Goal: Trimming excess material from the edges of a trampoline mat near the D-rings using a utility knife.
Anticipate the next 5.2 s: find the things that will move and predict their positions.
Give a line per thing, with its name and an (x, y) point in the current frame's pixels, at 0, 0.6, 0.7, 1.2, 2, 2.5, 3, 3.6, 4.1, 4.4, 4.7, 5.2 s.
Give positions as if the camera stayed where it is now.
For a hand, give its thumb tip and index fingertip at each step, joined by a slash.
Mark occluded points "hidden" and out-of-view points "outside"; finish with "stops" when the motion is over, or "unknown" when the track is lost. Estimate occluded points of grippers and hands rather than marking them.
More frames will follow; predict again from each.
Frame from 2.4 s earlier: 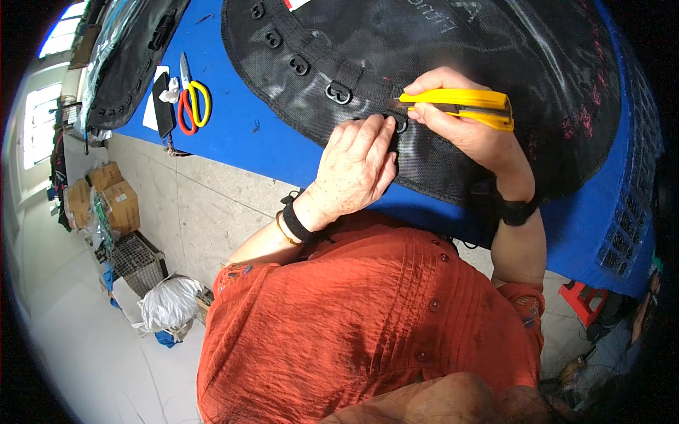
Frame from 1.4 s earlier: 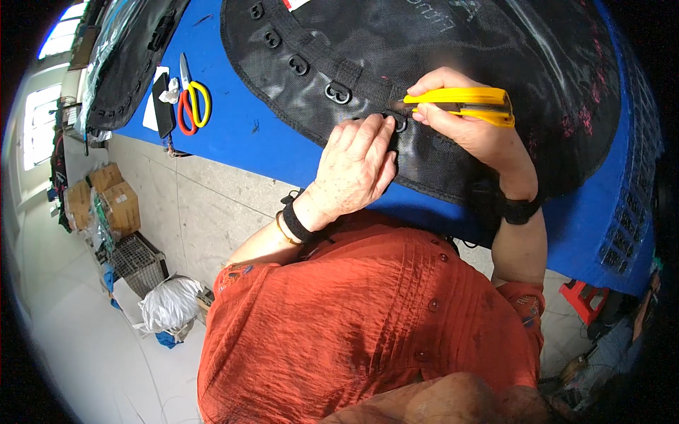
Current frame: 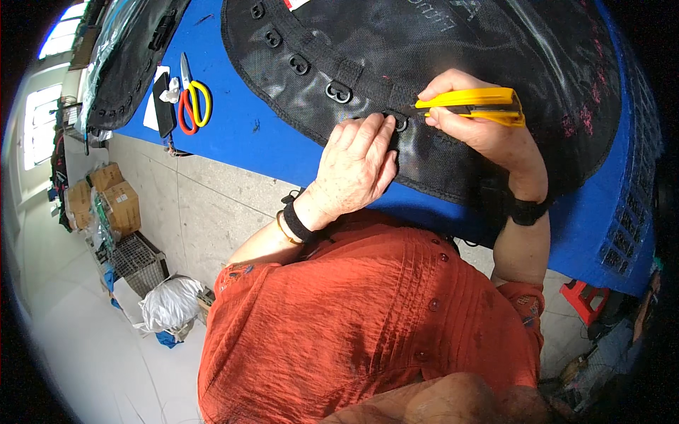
yellow utility knife: (474, 104) (463, 103) (461, 103) (460, 102) (459, 103) (455, 103) (459, 101) (465, 98) (472, 91) (477, 88) (482, 84) (473, 97)
right hand: (433, 116)/(429, 104) (418, 107)/(413, 94) (418, 107)/(412, 93) (418, 108)/(412, 98) (417, 107)/(410, 94) (413, 108)/(408, 96) (416, 108)/(411, 97) (423, 108)/(417, 99) (426, 103)/(421, 92) (433, 96)/(428, 83) (437, 92)/(433, 78) (426, 107)/(420, 92)

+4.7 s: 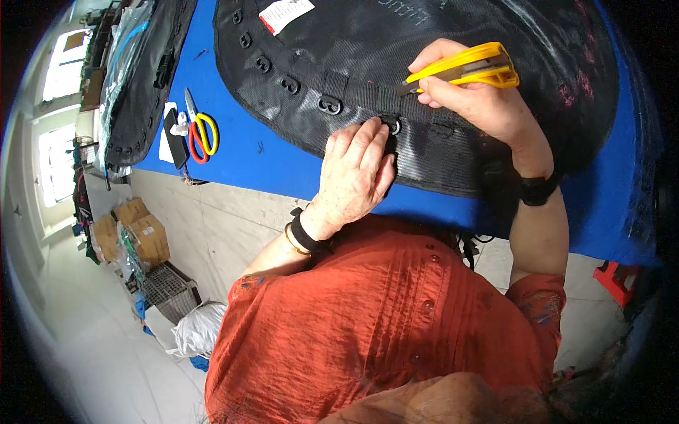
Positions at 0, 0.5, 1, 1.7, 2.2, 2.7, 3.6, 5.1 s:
yellow utility knife: (465, 68) (459, 83) (462, 86) (468, 69) (467, 54) (467, 51) (465, 50) (451, 95)
black plastic D-ring with webbing tab: (392, 126) (396, 125) (396, 129) (396, 140) (397, 144) (393, 145) (397, 148) (397, 149)
left hand: (385, 159)/(388, 127) (390, 158)/(391, 116) (389, 161)/(396, 128) (388, 164)/(397, 139) (389, 170)/(398, 146) stops
right hand: (422, 86)/(416, 73) (414, 104)/(405, 90) (422, 107)/(414, 97) (430, 91)/(422, 79) (433, 63)/(427, 59) (435, 61)/(433, 64) (433, 57)/(437, 68) (410, 113)/(410, 99)

